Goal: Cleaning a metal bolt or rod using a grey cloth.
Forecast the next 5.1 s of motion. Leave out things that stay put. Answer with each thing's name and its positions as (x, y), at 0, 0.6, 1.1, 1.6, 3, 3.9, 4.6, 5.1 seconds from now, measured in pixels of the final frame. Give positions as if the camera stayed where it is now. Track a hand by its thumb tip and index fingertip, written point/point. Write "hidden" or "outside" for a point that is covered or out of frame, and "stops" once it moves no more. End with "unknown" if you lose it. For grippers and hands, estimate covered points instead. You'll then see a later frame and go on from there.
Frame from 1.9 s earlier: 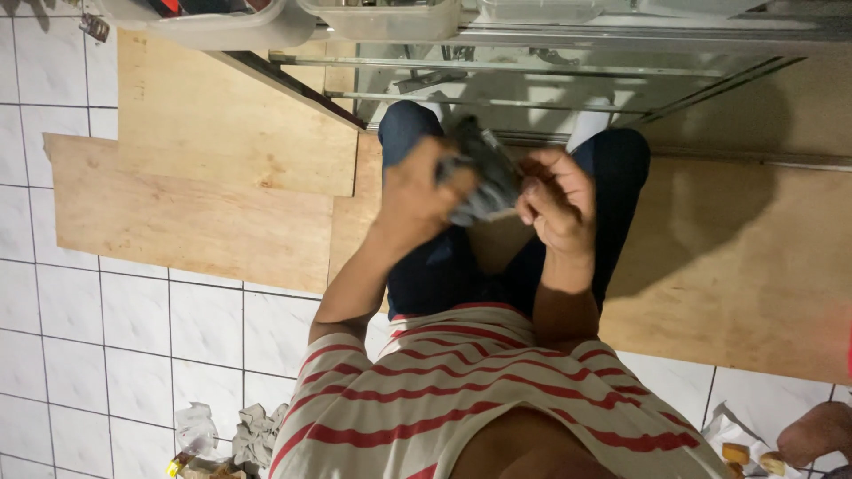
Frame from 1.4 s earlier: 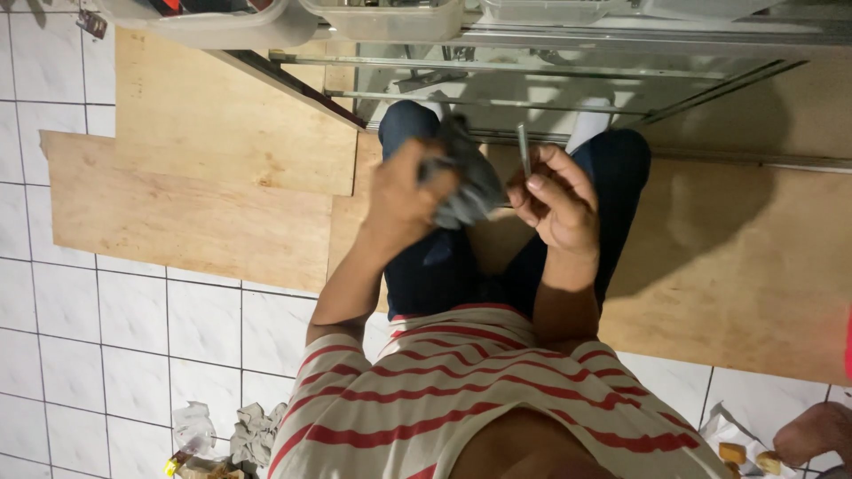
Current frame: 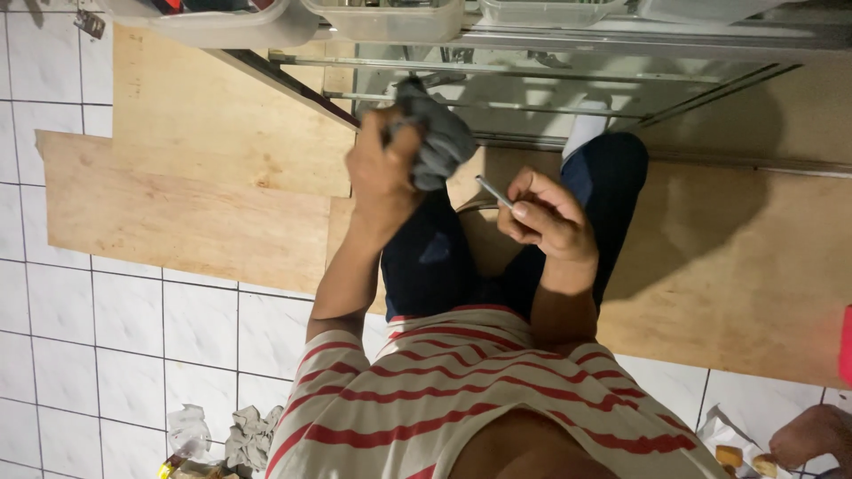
grey cloth: (434, 136) (421, 140) (427, 140) (436, 138) (469, 156) (501, 184) (473, 148) (463, 152)
long metal bolt: (495, 193) (501, 179) (498, 187) (495, 173) (511, 173) (519, 147) (516, 177) (507, 188)
left hand: (432, 155)/(427, 129) (442, 168)/(414, 126) (439, 171)/(419, 131) (447, 165)/(424, 123) (456, 174)/(458, 132) (465, 182)/(481, 161) (464, 157)/(462, 132) (464, 166)/(457, 139)
right hand: (523, 204)/(515, 200) (521, 206)/(509, 193) (518, 205)/(515, 191) (510, 196)/(511, 180) (509, 175)/(521, 167) (534, 175)/(536, 161) (532, 183)/(520, 198) (523, 189)/(513, 206)

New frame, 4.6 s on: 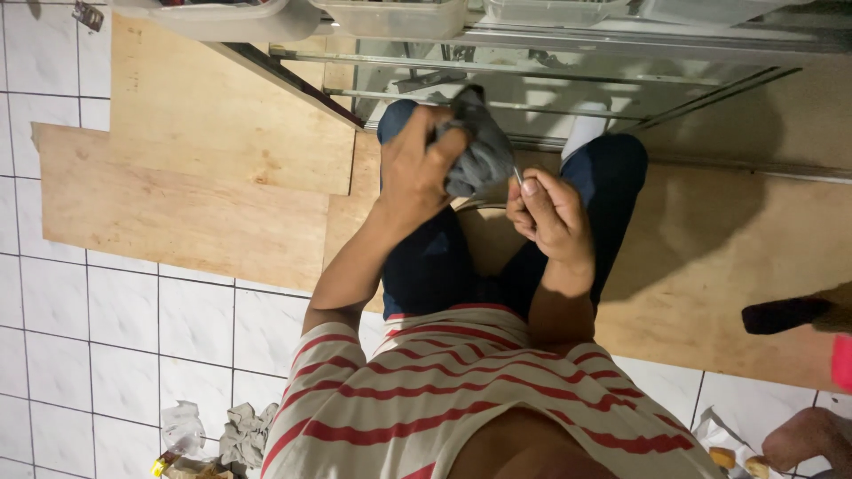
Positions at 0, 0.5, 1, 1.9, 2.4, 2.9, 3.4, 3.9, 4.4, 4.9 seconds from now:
grey cloth: (477, 146) (466, 150) (476, 159) (494, 185) (493, 181) (492, 188) (488, 175) (480, 163) (454, 132) (482, 155)
long metal bolt: (518, 177) (509, 188) (510, 192) hidden hidden (528, 152) (547, 133) (533, 153) (497, 179) (502, 172)
left hand: (467, 156)/(465, 131) (467, 165)/(461, 137) (473, 170)/(466, 140) (474, 196)/(476, 145) (469, 192)/(477, 137) (475, 184)/(477, 147) (470, 167)/(480, 149) (463, 164)/(473, 144) (459, 149)/(443, 119) (459, 160)/(475, 140)
right hand: (534, 183)/(522, 197) (526, 189)/(515, 206) (523, 190)/(511, 203) (521, 167)/(529, 161) (532, 168)/(539, 164) (535, 174)/(539, 170) (542, 174)/(543, 158) (546, 182)/(540, 174) (505, 198)/(509, 188) (519, 172)/(514, 175)

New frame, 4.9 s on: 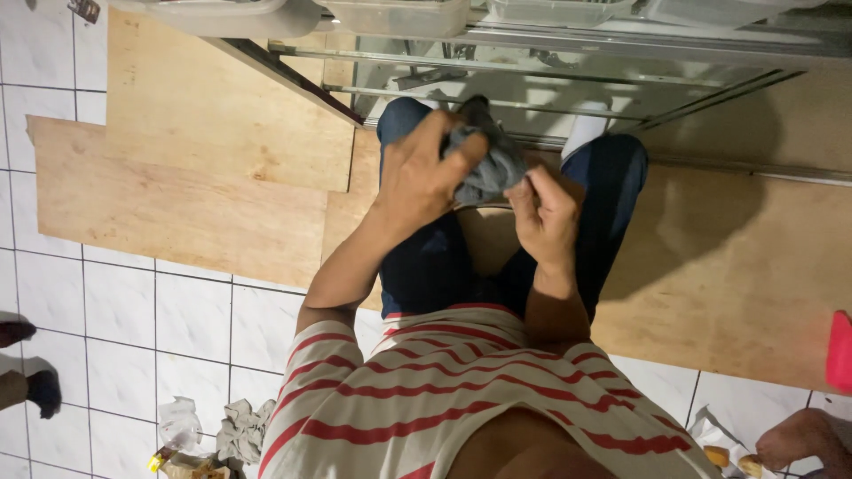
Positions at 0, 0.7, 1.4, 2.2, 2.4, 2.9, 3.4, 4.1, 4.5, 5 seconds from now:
grey cloth: (486, 154) (458, 117) (472, 157) (485, 153) (451, 125) (453, 123) (461, 118) (490, 167) (465, 119) (491, 147)
long metal bolt: (505, 171) (513, 160) (542, 143) (526, 169) (522, 154) (514, 158) (516, 153) (523, 134) (516, 146) (522, 157)
left hand: (463, 160)/(480, 140) (455, 138)/(457, 112) (475, 167)/(464, 121) (477, 172)/(475, 119) (461, 146)/(439, 93) (466, 142)/(439, 94) (466, 143)/(451, 99) (473, 172)/(476, 127) (465, 146)/(454, 91) (487, 164)/(478, 112)
right hand: (522, 172)/(517, 175) (536, 180)/(535, 174) (555, 172)/(553, 164) (540, 184)/(545, 176) (543, 181)/(548, 173) (534, 183)/(539, 174) (535, 178)/(539, 169) (539, 162)/(548, 155) (524, 163)/(527, 151) (528, 165)/(526, 158)

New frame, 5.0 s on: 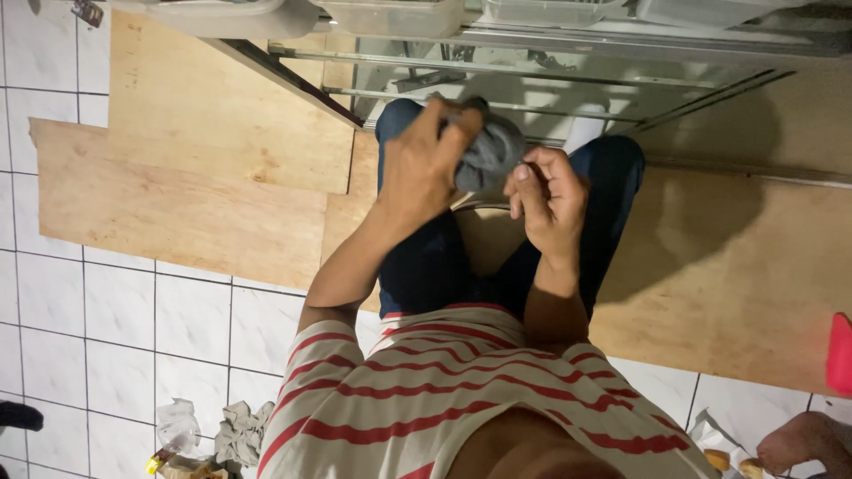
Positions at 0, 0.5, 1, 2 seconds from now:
left hand: (484, 166)/(476, 114) (472, 154)/(486, 123) (469, 152)/(484, 121) (465, 149)/(483, 113)
right hand: (525, 168)/(524, 161) (540, 175)/(537, 173) (533, 173)/(534, 171) (534, 165)/(535, 163)

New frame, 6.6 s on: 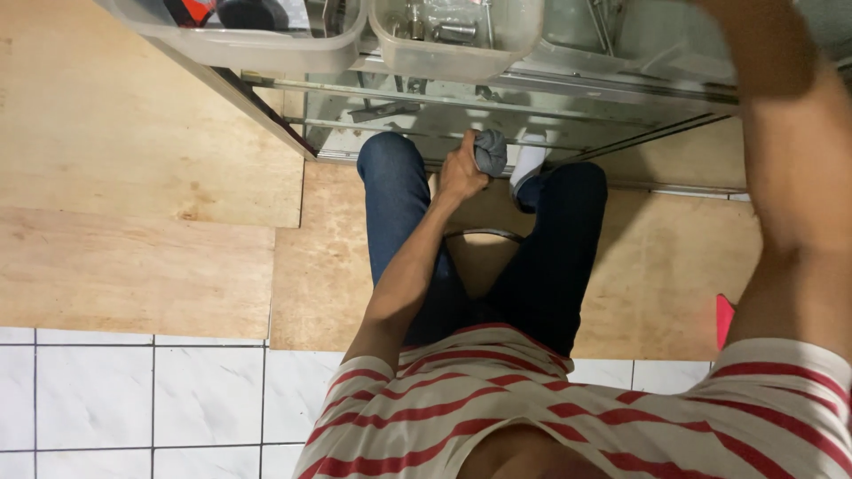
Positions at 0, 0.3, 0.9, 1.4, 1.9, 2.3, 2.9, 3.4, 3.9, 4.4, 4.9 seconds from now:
grey cloth: (490, 152) (487, 156) (475, 171) (474, 165) (485, 181) (465, 167) (458, 169) (454, 172) (460, 168) (463, 170) (474, 162)
long metal bolt: hidden (583, 149) (512, 179) (489, 178) (497, 170) (504, 162) (503, 169) (498, 175) stops
left hand: (482, 173)/(478, 132) (479, 177)/(475, 137) (477, 193)/(467, 151) (483, 191)/(465, 146) (466, 185)/(486, 166) (463, 185)/(457, 146) (461, 184)/(445, 150) (452, 191)/(452, 155) (461, 180)/(462, 149) (459, 185)/(465, 152) (463, 180)/(473, 142)
right hand: (640, 11)/(641, 10) (588, 150)/(589, 146) (543, 170)/(544, 161) (491, 181)/(489, 191) (487, 198)/(489, 206) (513, 180)/(501, 187) (510, 184)/(500, 182) (511, 193)/(505, 191) stops

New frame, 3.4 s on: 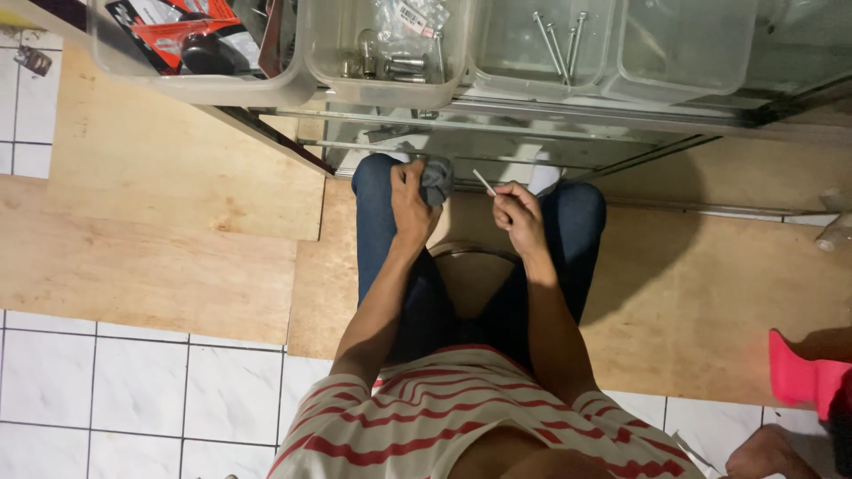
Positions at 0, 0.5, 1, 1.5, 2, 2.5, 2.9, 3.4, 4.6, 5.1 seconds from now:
grey cloth: (434, 180) (432, 175) (437, 177) (444, 168) (454, 171) (483, 190) (462, 182) (444, 174) (443, 178) (456, 176)
left hand: (436, 198)/(427, 163) (438, 187)/(427, 156) (439, 191)/(433, 159) (439, 187)/(437, 150) (441, 188)/(450, 150) (461, 196)/(480, 168) (446, 200)/(450, 162) (442, 195)/(431, 154) (445, 198)/(433, 161) (456, 195)/(446, 157)

